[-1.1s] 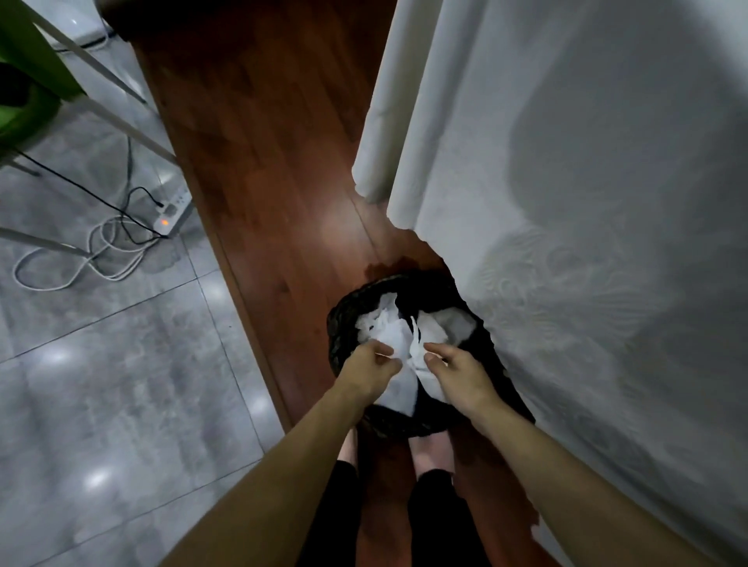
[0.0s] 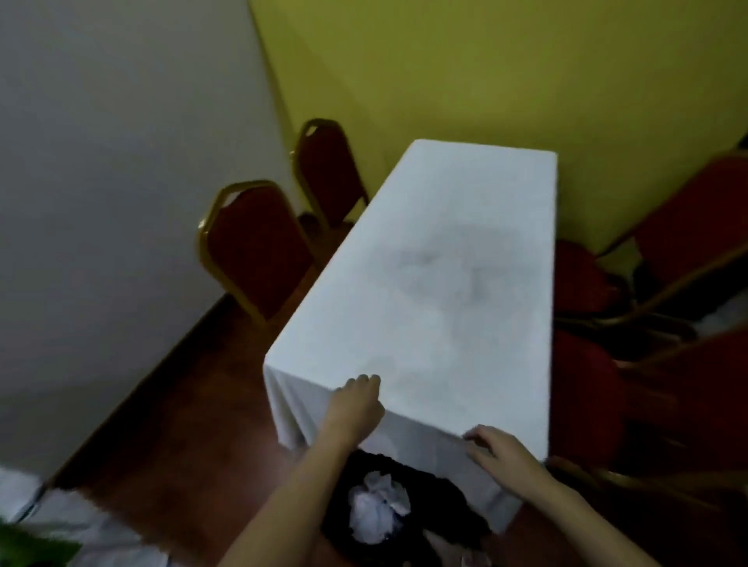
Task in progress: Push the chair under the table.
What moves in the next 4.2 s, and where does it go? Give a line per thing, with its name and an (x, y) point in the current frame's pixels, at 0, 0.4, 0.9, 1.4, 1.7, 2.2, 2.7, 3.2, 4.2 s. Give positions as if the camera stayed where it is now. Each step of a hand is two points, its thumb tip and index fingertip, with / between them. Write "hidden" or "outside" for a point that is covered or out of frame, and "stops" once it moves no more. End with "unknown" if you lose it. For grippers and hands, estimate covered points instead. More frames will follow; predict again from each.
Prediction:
red chair with gold frame: (649, 409) (649, 409) (649, 409) (667, 406) (666, 414) (664, 409) (657, 389) (637, 354) (698, 274)
left hand: (371, 399)/(371, 390) (560, 367)/(554, 355) outside outside outside outside outside outside outside
right hand: (470, 452)/(462, 444) (659, 413)/(650, 399) outside outside outside outside outside outside outside

